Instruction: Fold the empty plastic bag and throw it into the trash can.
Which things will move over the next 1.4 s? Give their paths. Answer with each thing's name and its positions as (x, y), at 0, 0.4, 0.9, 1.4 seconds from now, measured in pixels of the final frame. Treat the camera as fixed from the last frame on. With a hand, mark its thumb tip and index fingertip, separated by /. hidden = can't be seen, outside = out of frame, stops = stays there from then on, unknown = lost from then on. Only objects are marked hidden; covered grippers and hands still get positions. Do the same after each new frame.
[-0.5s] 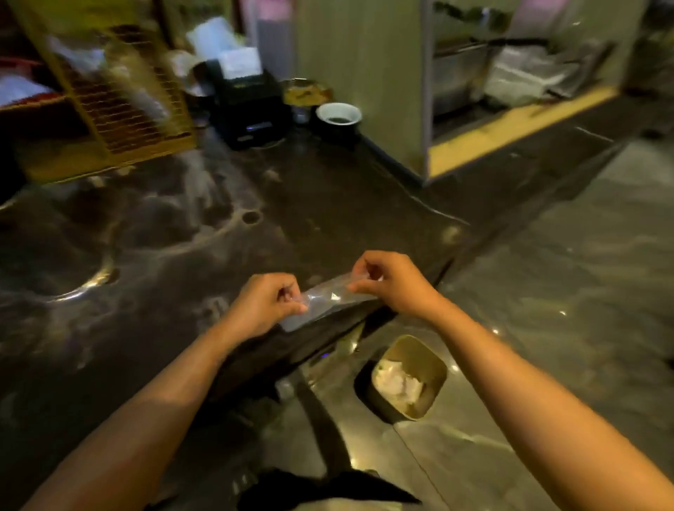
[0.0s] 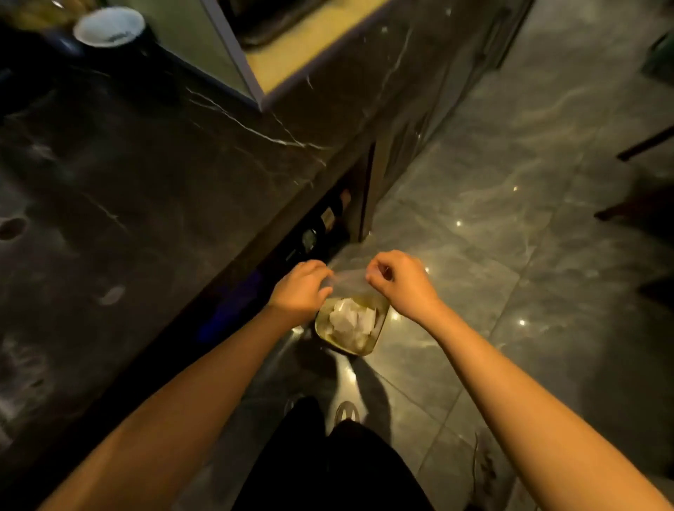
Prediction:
clear plastic bag: (351, 287) (357, 314) (355, 327) (355, 321)
left hand: (330, 286)/(330, 270) (331, 322)/(329, 299) (327, 332)/(322, 312) (333, 328)/(329, 308)
right hand: (368, 274)/(370, 277) (366, 314)/(367, 319) (335, 332)/(336, 333) (333, 333)/(340, 322)

